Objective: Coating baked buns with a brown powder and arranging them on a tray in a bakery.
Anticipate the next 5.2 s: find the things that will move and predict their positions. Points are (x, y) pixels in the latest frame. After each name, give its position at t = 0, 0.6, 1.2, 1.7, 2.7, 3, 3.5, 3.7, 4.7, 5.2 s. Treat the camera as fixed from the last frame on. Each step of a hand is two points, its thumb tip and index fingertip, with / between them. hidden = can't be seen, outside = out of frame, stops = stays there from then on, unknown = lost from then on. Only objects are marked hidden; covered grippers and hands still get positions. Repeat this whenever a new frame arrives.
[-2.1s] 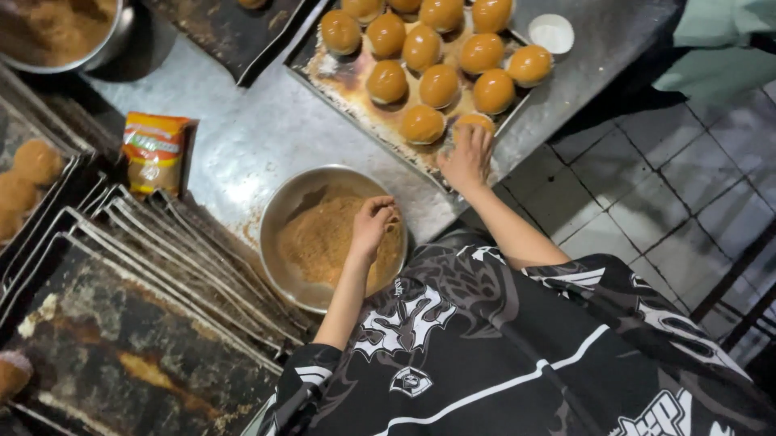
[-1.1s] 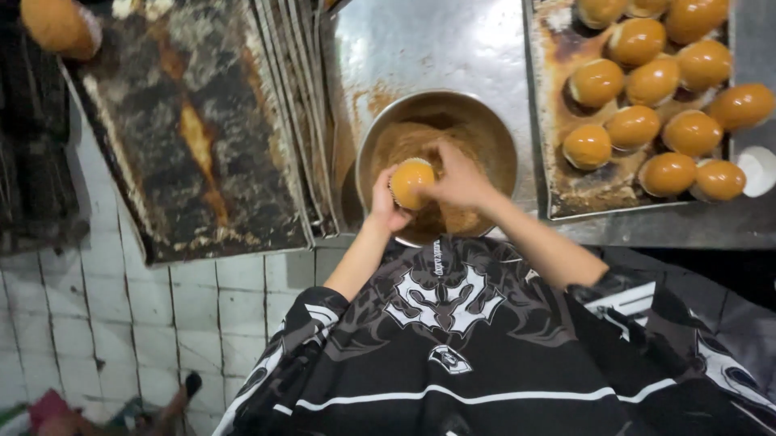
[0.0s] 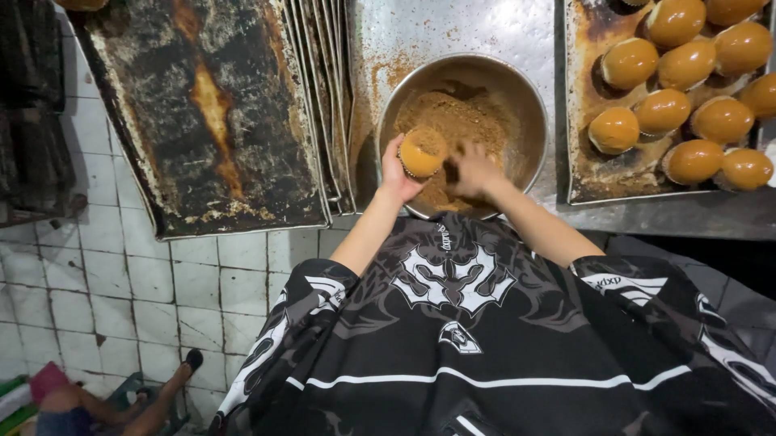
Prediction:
round bun in paper cup: (422, 151) (421, 153) (427, 152) (420, 149) (464, 131) (464, 144) (454, 138) (399, 129) outside outside
left hand: (402, 135)/(420, 137) (404, 135)/(425, 138) (416, 135)/(416, 138) (405, 133)/(419, 133) (435, 138)/(424, 122) (436, 141)/(428, 145) (425, 130)/(424, 129) (375, 115)/(377, 109) (236, 155)/(237, 145) (369, 120)/(368, 106)
right hand: (442, 192)/(450, 160) (462, 149)/(462, 127) (448, 169)/(449, 132) (450, 192)/(442, 174) (448, 158)/(486, 112) (457, 143)/(471, 141) (451, 158)/(477, 126) (399, 173)/(405, 98) (112, 8)/outside (441, 121)/(456, 94)

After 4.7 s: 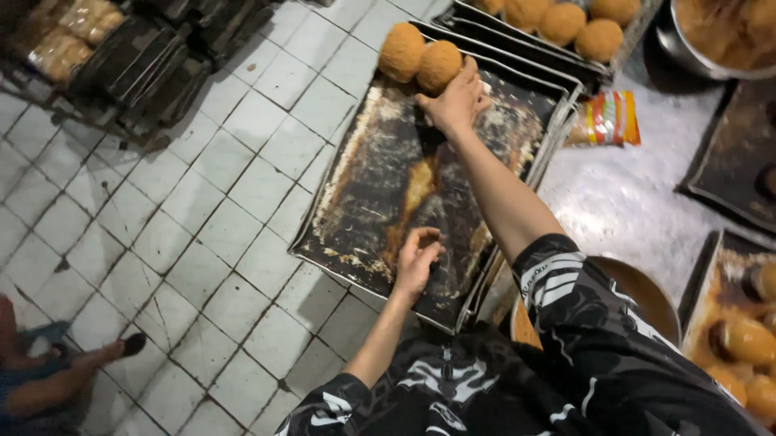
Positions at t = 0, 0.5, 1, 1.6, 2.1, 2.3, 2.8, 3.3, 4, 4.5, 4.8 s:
oval bun in paper cup: (725, 385) (725, 385) (725, 385) (717, 385) (557, 317) (549, 316) (551, 317) (549, 311) (553, 312) (557, 318) (557, 318)
left hand: (437, 242)/(439, 234) (567, 283)/(572, 272) (694, 380)/(690, 373) (617, 362)/(616, 352) (566, 295)/(574, 304) (553, 295)/(567, 301) (560, 300)/(569, 305) (552, 297)/(562, 304) (557, 294)/(569, 304) (559, 300)/(574, 314) (565, 302)/(577, 312)
right hand: (418, 96)/(468, 59) (617, 315)/(646, 304) (716, 402)/outside (709, 389)/(751, 406) (592, 312)/(615, 290) (558, 329)/(559, 318) (631, 337)/(627, 309) (575, 348)/(578, 335) (565, 369)/(565, 339) (626, 347)/(626, 325) (573, 358)/(567, 344)

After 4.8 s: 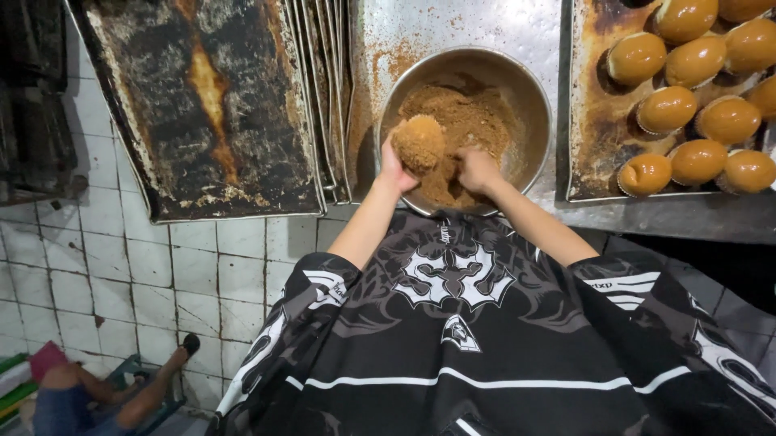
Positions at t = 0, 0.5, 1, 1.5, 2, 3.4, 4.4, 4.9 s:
oval bun in paper cup: (418, 142) (429, 141) (459, 121) (474, 138) (488, 135) outside outside outside
left hand: (403, 122)/(428, 125) (415, 119)/(439, 126) (425, 120)/(434, 100) (450, 133)/(449, 130) (446, 142)/(443, 139) (251, 140)/(258, 131) (370, 129)/(374, 115) (530, 144)/(537, 137)
right hand: (457, 170)/(451, 160) (475, 144)/(465, 115) (447, 146)/(483, 104) (464, 146)/(489, 131) (479, 159)/(496, 117) outside (416, 108)/(420, 76) (619, 164)/(699, 170)

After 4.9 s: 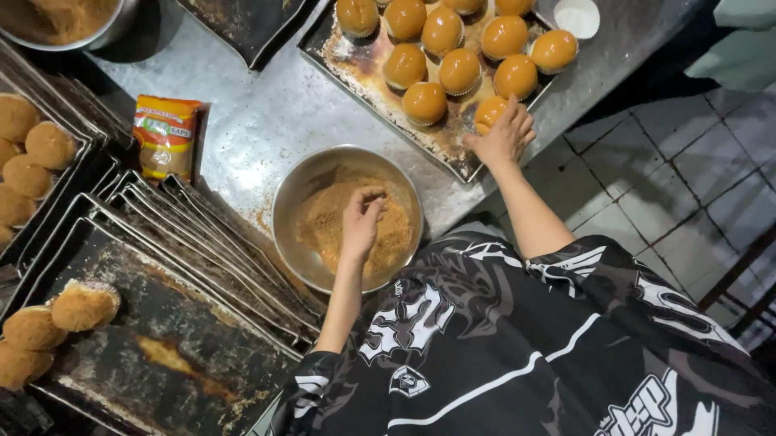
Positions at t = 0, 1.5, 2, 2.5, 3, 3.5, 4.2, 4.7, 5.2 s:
dented bun in paper cup: (491, 114) (348, 245) (337, 246) (346, 245) (345, 243) (354, 236) (338, 223) (109, 283) (70, 276)
left hand: (380, 200)/(382, 190) (320, 249)/(332, 241) (307, 257)/(321, 241) (316, 255)/(329, 241) (322, 246)/(337, 237) (358, 235)/(333, 238) (253, 296)/(244, 292) (125, 329)/(123, 327) (114, 317)/(112, 315)
right hand: (466, 138)/(514, 96) (344, 257)/(323, 238) (380, 265)/(369, 251) (365, 253)/(341, 228) (348, 262)/(329, 230) (393, 259)/(378, 233) (311, 244)/(331, 224) (118, 321)/(66, 296) (99, 310)/(45, 278)

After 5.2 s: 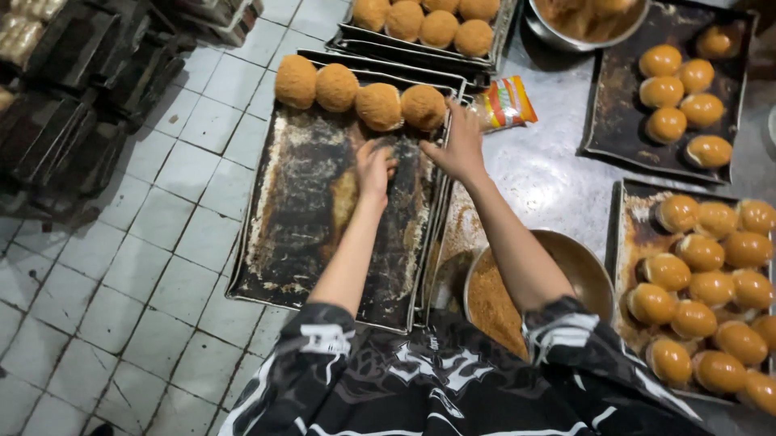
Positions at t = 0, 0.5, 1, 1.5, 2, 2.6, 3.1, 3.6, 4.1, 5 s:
round bun in paper cup: (671, 361) (671, 361) (672, 351) (553, 306) (498, 290) (508, 287) (509, 286) (512, 284) (542, 285) (523, 277)
left hand: (388, 150)/(374, 142) (532, 285)/(540, 277) (606, 315)/(610, 308) (540, 291)/(548, 300) (494, 271)/(505, 278) (512, 269)/(524, 276) (520, 273)/(527, 276) (519, 268)/(519, 271) (557, 299)/(558, 275) (489, 268)/(484, 258)
right hand: (421, 146)/(446, 99) (589, 322)/(610, 310) (662, 355)/(712, 362) (565, 334)/(608, 295) (515, 308)/(513, 294) (532, 325)/(541, 294) (556, 314)/(563, 283) (535, 312)/(543, 296) (554, 310)/(564, 296) (513, 297)/(539, 256)

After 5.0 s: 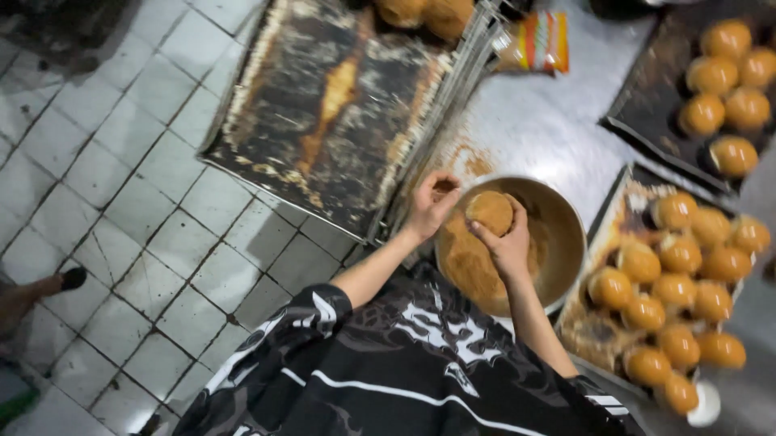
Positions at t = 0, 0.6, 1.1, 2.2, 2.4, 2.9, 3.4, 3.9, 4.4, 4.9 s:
round bun in paper cup: (490, 213) outside outside stops
round bun in paper cup: (610, 288) (610, 288) (610, 288) (601, 315) (502, 269) (448, 219) (470, 232) (463, 229) (467, 217) (474, 226)
left hand: (458, 192)/(457, 181) (305, 162)/(304, 157) (384, 162)/(388, 156) (532, 286)/(531, 276) (505, 246)/(511, 255) (448, 198)/(454, 202) (472, 214)/(481, 217) (468, 218)/(472, 211) (473, 196)/(478, 204) (478, 207)/(485, 215)
right hand: (471, 225)/(511, 194) (286, 15)/outside (401, 143)/(417, 113) (593, 315)/(640, 336) (497, 292)/(554, 267) (470, 253)/(472, 233) (518, 247)/(525, 222) (488, 250)/(502, 238) (464, 275)/(470, 247) (515, 245)/(525, 226)

